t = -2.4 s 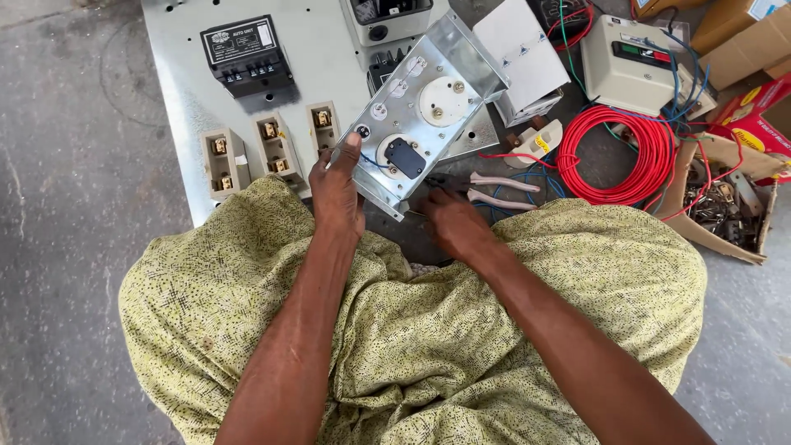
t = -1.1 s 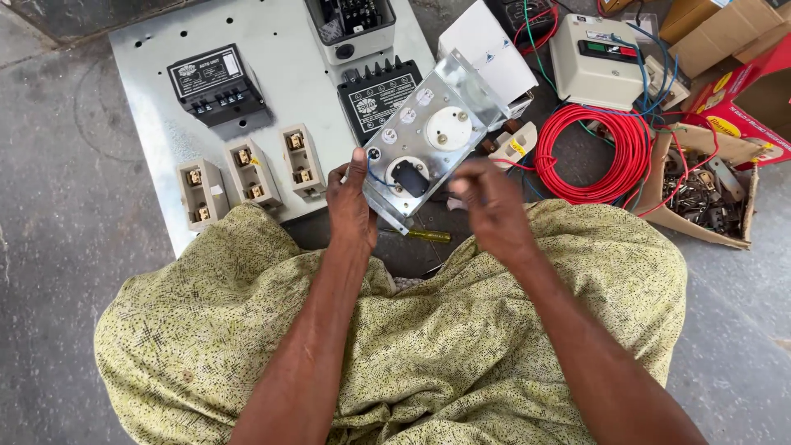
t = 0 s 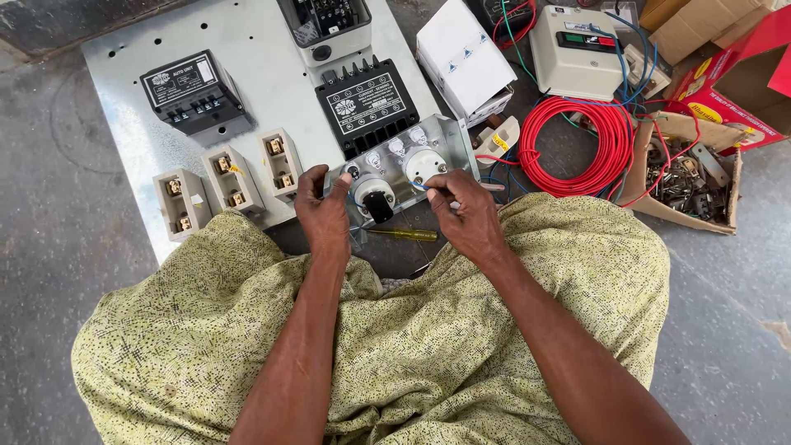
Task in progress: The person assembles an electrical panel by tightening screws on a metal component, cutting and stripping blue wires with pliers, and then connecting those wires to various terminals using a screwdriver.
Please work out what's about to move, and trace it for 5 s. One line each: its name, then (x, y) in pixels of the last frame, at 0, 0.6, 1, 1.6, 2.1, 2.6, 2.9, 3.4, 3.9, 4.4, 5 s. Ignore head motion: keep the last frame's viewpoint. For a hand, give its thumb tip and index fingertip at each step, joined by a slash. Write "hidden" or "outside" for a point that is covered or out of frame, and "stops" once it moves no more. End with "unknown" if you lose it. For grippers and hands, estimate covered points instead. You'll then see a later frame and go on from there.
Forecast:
metal bracket with round meters: (402, 176) (400, 171) (400, 171) (403, 170) (402, 176) (392, 160) (373, 130) (345, 118) (376, 128) (381, 125) (403, 134)
blue wires: (423, 188) (446, 167) (322, 164) (416, 176) (424, 185) (590, 165) (445, 153) (418, 239) (448, 194) (443, 202) (439, 195)
left hand: (349, 177)/(329, 169) (444, 222)/(443, 213) (361, 185)/(373, 187) (385, 198)/(383, 187) (348, 208)/(329, 181) (325, 197)/(322, 178) (315, 194)/(307, 176) (311, 193)/(298, 177) (327, 184)/(319, 173) (333, 182)/(323, 172) (352, 182)/(341, 171)
right hand: (430, 193)/(430, 187) (461, 160)/(450, 166) (426, 240)/(429, 203) (490, 170)/(480, 164) (493, 159)/(485, 151) (573, 66)/(554, 67) (449, 69)/(444, 51) (396, 205)/(391, 182) (479, 205)/(495, 193) (480, 172)/(476, 169) (470, 162)/(467, 152)

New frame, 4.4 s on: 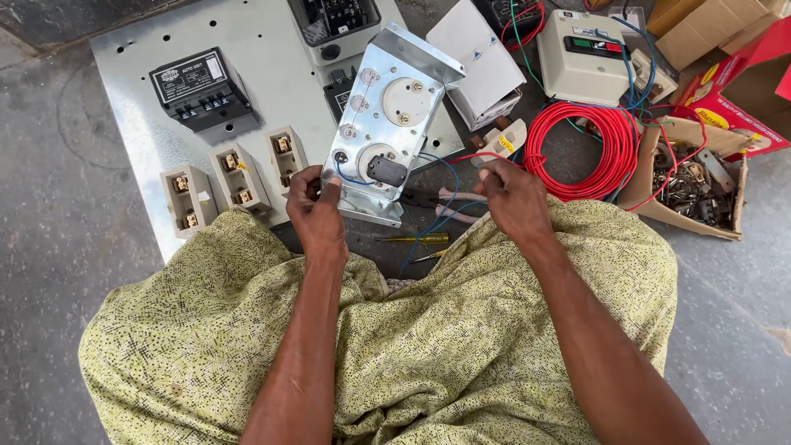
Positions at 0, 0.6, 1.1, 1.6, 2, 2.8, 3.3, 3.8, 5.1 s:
metal bracket with round meters: (388, 125) (411, 134) (434, 136) (444, 134) (465, 129) (441, 172) stops
blue wires: (447, 204) (446, 197) (465, 147) (443, 151) (447, 166) (449, 194) (419, 176) (475, 150) (379, 149)
left hand: (339, 182)/(328, 171) (357, 182)/(346, 171) (380, 162)/(364, 149) (387, 171)/(367, 157) (413, 174)/(400, 145) (432, 201)/(437, 199) (340, 163)/(342, 163) (467, 224)/(460, 176) (342, 148)/(364, 145)
right hand: (486, 174)/(482, 171) (477, 164)/(474, 154) (460, 165)/(466, 155) (425, 192)/(426, 180) (441, 187)/(442, 183) (433, 215)/(493, 140) (465, 177)/(466, 179) (501, 147)/(488, 149) (464, 160)/(450, 172)

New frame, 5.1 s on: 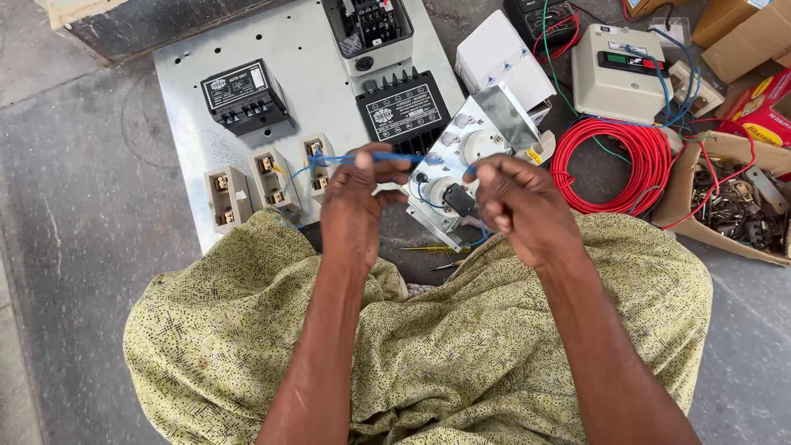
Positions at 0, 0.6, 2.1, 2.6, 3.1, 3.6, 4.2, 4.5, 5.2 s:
blue wires: (402, 157) (463, 63) (363, 158) (359, 172) (359, 143) (354, 162) (347, 200) stops
left hand: (367, 156)/(388, 153) (485, 234)/(491, 243) (394, 182)/(407, 182) (310, 168)/(317, 173) (420, 214)/(427, 190) (423, 206)/(429, 193) (432, 199)/(437, 196) (433, 202)/(440, 200) (438, 206)/(444, 200)
right hand: (483, 169)/(470, 181) (515, 91)/(487, 96) (443, 214)/(437, 203) (464, 209)/(464, 207) (458, 197)/(457, 192) stops

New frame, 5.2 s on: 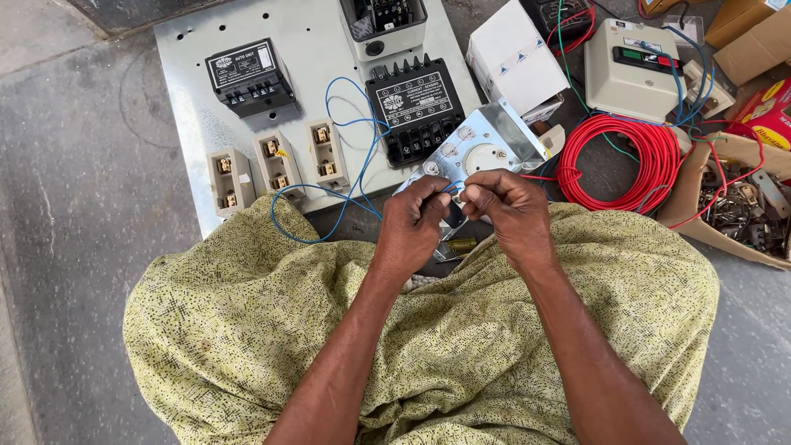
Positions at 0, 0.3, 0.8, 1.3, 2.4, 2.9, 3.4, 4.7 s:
right hand: (470, 190)/(468, 183) (460, 196)/(462, 199) (473, 191)/(464, 215) (464, 198)/(464, 187) (476, 196)/(477, 216) (477, 208)/(469, 195) (472, 200)/(467, 213) (477, 196)/(474, 229)

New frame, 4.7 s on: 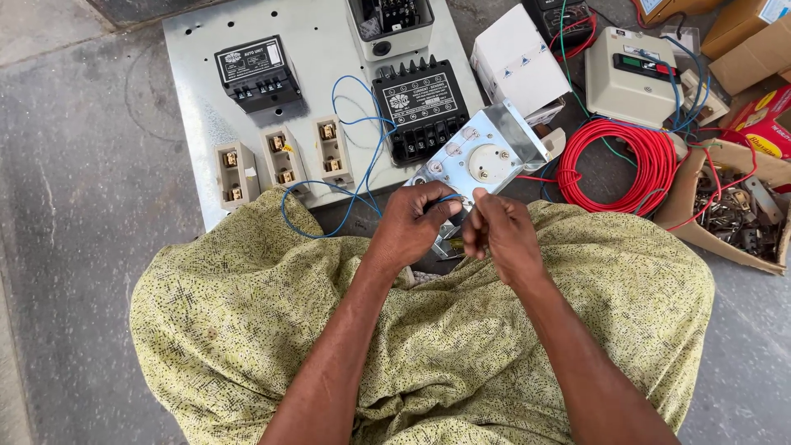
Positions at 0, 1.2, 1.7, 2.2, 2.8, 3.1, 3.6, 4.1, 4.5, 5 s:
blue wires: (357, 189) (358, 189) (358, 190) (467, 185) (466, 155) (466, 151) (470, 146) (519, 158) (475, 163) (433, 161)
left hand: (457, 205)/(465, 202) (460, 209)/(460, 215) (463, 207)/(467, 207) (444, 200)/(446, 196) (327, 178)/(329, 160) (285, 175)/(284, 164) (312, 208)/(285, 168) (517, 219)/(491, 119) (468, 178)/(467, 182) (406, 177)/(415, 179)
right hand: (481, 194)/(477, 227) (468, 215)/(470, 204) (463, 224)/(462, 205) (621, 154)/(614, 162) (706, 164)/(683, 168) (699, 156)/(680, 161) (687, 144)/(668, 152) (648, 137)/(638, 146) (656, 124)/(646, 136) (624, 126)/(612, 135)

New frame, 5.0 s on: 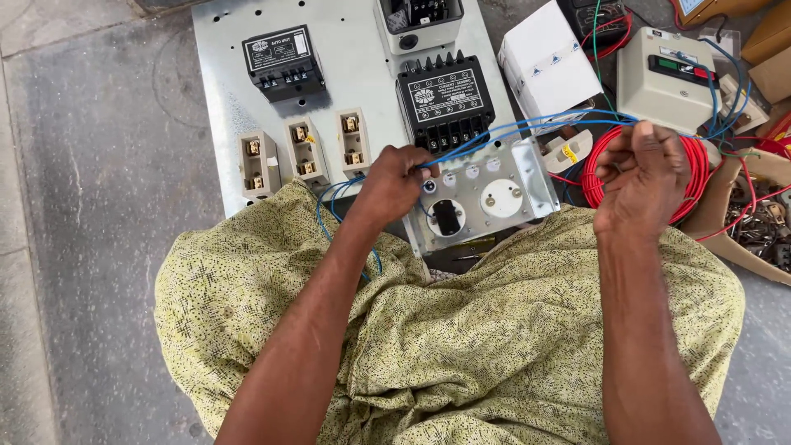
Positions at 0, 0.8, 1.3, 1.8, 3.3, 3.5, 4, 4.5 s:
blue wires: (451, 156) (449, 171) (412, 77) (352, 59) (316, 59) stops
left hand: (423, 171)/(431, 174) (401, 189)/(402, 189) (356, 104)/(366, 115) (290, 95)/(291, 85) (290, 95)/(291, 98) (290, 93)/(288, 100) (285, 97)/(288, 100) (285, 98)/(289, 99)
right hand: (649, 125)/(637, 134) (630, 132)/(621, 141) (563, 136)/(558, 143) (520, 23)/(515, 33) outside outside stops

